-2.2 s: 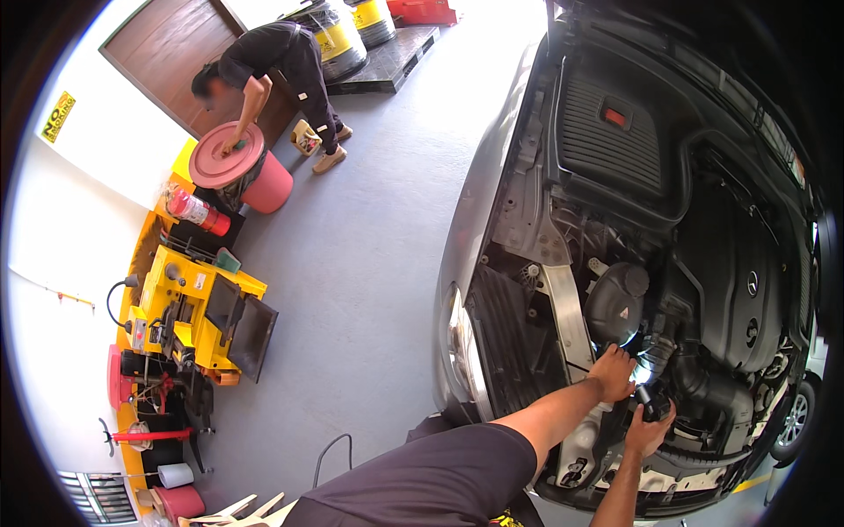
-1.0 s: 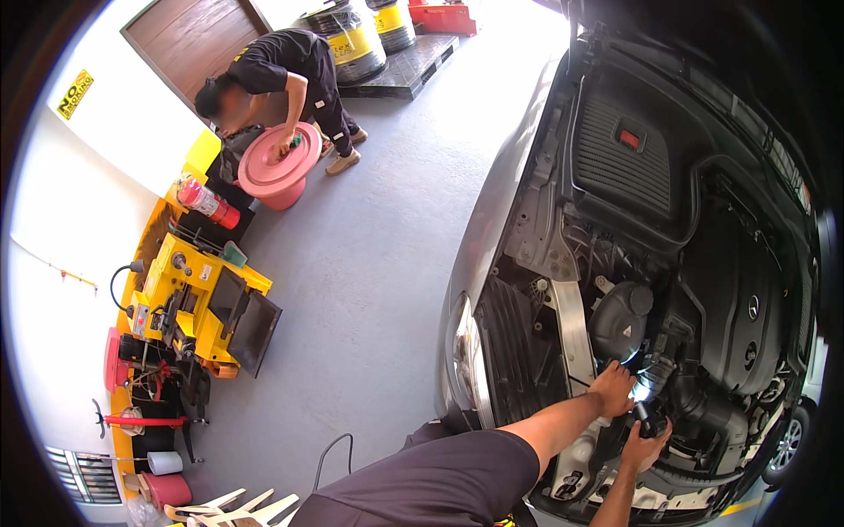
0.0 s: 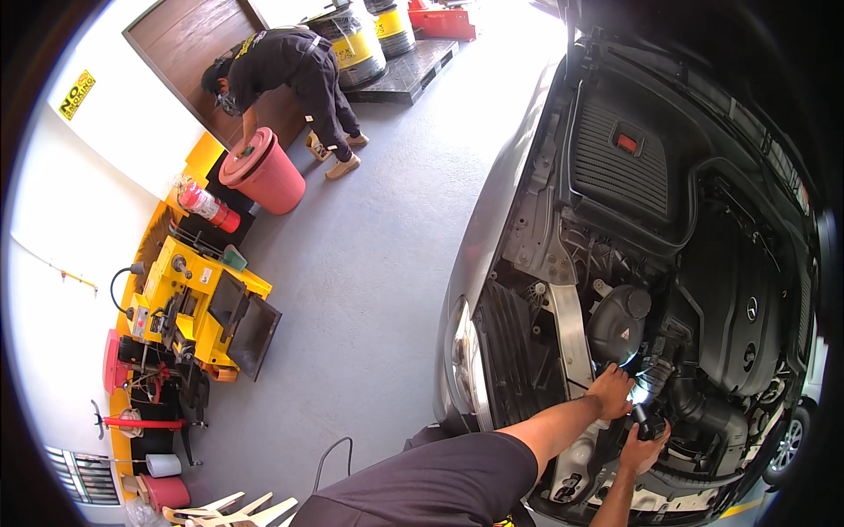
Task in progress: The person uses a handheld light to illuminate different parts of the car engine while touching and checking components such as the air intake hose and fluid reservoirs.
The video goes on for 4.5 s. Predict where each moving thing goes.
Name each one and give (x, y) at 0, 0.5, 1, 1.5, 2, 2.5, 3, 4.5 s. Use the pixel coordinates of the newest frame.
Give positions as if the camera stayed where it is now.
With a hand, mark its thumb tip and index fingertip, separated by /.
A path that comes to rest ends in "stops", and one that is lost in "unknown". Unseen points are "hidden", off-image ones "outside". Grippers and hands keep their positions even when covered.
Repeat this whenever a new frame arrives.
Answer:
black handheld work light: (646, 423) (646, 422) (646, 423) (647, 424) (645, 425) (636, 418) (629, 399) (622, 414)
left hand: (629, 402)/(624, 387) (629, 402)/(624, 387) (627, 402)/(623, 386) (628, 402)/(624, 387) (627, 406)/(624, 389) (617, 399)/(615, 380) (600, 391)/(602, 374) (630, 317)/(643, 307)
right hand: (639, 427)/(667, 418) (639, 427)/(667, 419) (638, 427)/(666, 419) (637, 427)/(665, 418) (636, 429)/(664, 421) (623, 424)/(659, 416) (618, 402)/(649, 400) (609, 412)/(637, 413)

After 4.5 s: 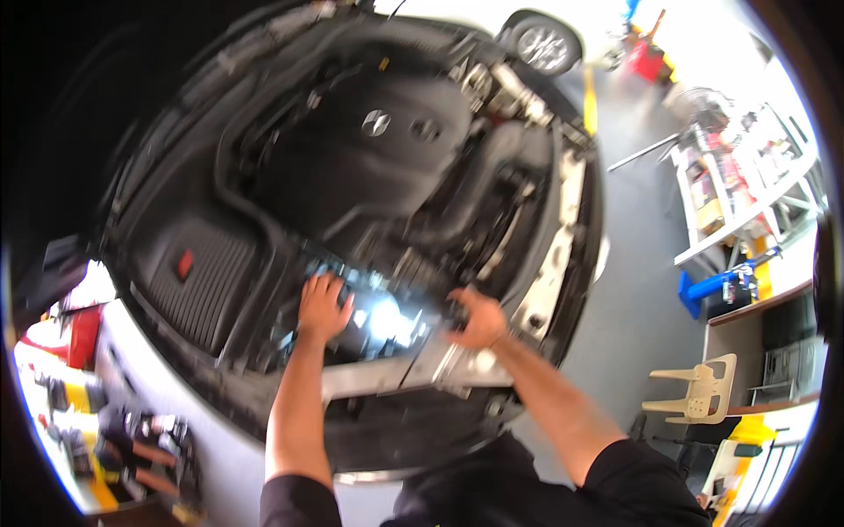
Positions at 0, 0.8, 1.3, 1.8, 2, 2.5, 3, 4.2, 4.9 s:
black handheld work light: (448, 316) (445, 317) (445, 318) (444, 318) (443, 318) (443, 318) (438, 318) (396, 324) (397, 322)
left hand: (350, 298)/(341, 283) (351, 303)/(340, 277) (343, 284)/(323, 280) (334, 321)/(343, 290) (340, 314)/(327, 281) (334, 315)/(331, 281) (339, 295)/(308, 289) (341, 310)/(333, 291) (326, 326)/(319, 289)
right hand: (443, 333)/(452, 296) (444, 333)/(452, 297) (444, 334)/(451, 296) (444, 334)/(451, 297) (444, 335)/(450, 297) (443, 334)/(450, 298) (438, 333)/(445, 296) (393, 340)/(402, 303) (394, 338)/(402, 302)

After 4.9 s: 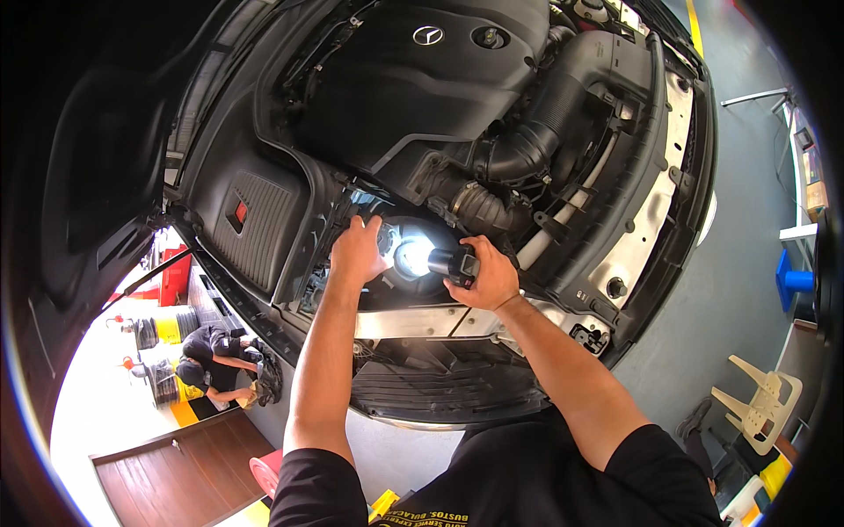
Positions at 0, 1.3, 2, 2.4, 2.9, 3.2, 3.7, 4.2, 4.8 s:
black handheld work light: (455, 263) (406, 243) (417, 245) (439, 255) (465, 266) (460, 266) (465, 265) (473, 256) (470, 259)
black coolant reservoir cap: (378, 238) (366, 256) (365, 252) (381, 243) (385, 233) (381, 235) (387, 232) (396, 220) (395, 226)
left hand: (382, 262)/(375, 222) (360, 270)/(363, 244) (366, 259)/(365, 240) (401, 249)/(374, 232) (396, 248)/(379, 224) (397, 250)/(378, 223) (399, 239)/(381, 219) (405, 229)/(403, 222) (414, 227)/(405, 218)
right hand: (449, 282)/(463, 241) (406, 256)/(406, 210) (413, 260)/(421, 213) (433, 271)/(449, 222) (457, 282)/(473, 238) (453, 281)/(471, 237) (457, 280)/(474, 237) (465, 271)/(481, 230) (462, 274)/(478, 233)

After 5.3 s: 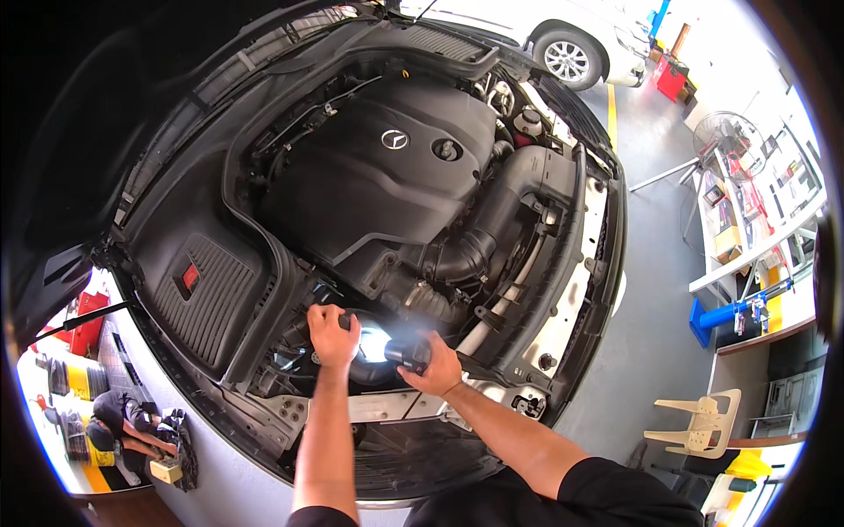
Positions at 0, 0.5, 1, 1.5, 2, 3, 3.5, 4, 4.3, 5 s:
black handheld work light: (409, 353) (408, 352) (411, 351) (416, 348) (416, 349) (414, 351) (440, 383) (562, 346) (634, 302) (592, 194)
left hand: (349, 314)/(336, 311) (343, 309)/(322, 313) (357, 308)/(329, 309) (363, 311)/(341, 306) (361, 313)/(346, 309) (355, 312)/(340, 307) (376, 336)/(356, 320) (474, 309)/(464, 295) (504, 317)/(492, 300) (527, 216)/(517, 216)
right hand: (403, 369)/(419, 332) (400, 368)/(417, 331) (402, 365)/(419, 329) (409, 362)/(425, 326) (409, 364)/(425, 328) (405, 367)/(422, 330) (432, 398)/(452, 358) (556, 366)/(567, 326) (631, 319)/(636, 281) (592, 211)/(586, 171)

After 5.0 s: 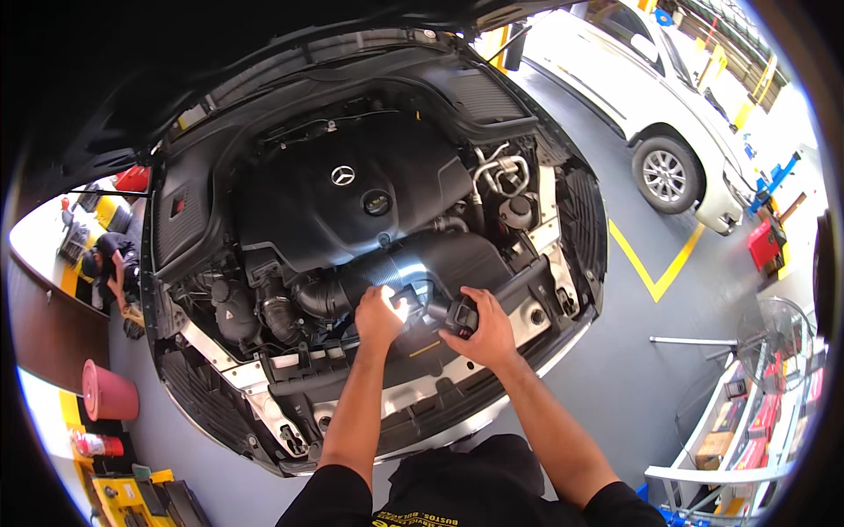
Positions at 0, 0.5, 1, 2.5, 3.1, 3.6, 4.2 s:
black handheld work light: (455, 315) (471, 241) (455, 227) (442, 224) (441, 226) (439, 226) (453, 215)
left hand: (402, 299)/(392, 294) (373, 225)/(355, 220) (369, 215)/(354, 216) (375, 211)/(351, 212) (367, 216)/(371, 201) (371, 221)/(375, 205) (397, 275)/(385, 267)
right hand: (444, 333)/(465, 287) (466, 257)/(478, 221) (450, 240)/(457, 207) (436, 239)/(443, 207) (436, 241)/(441, 208) (436, 240)/(441, 207) (448, 227)/(458, 202)

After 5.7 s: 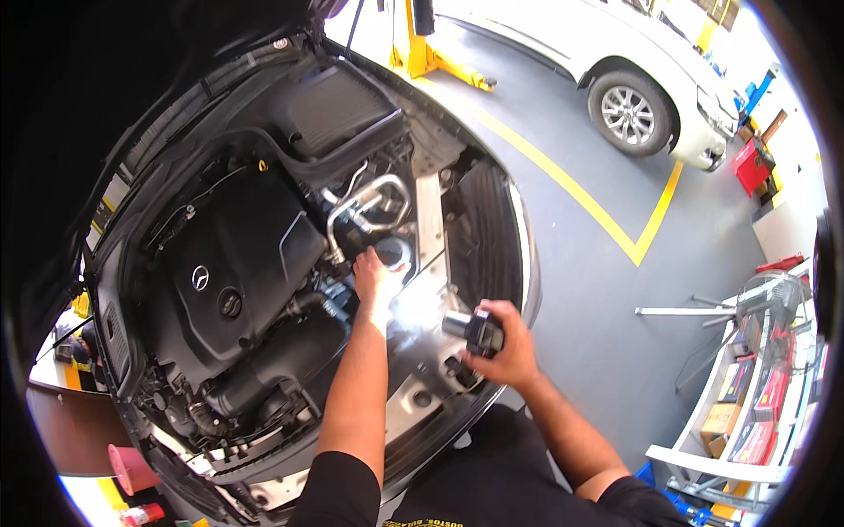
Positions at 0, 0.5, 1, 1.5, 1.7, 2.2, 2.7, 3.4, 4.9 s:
black handheld work light: (475, 331) (490, 284) (489, 283) (470, 309) (459, 321) (474, 287) (484, 273) (516, 238) (390, 74)
right hand: (465, 351)/(485, 305) (485, 303)/(492, 260) (489, 304)/(485, 261) (471, 330)/(467, 286) (459, 341)/(455, 298) (468, 304)/(482, 264) (476, 290)/(494, 249) (520, 258)/(513, 217) (400, 80)/(378, 70)

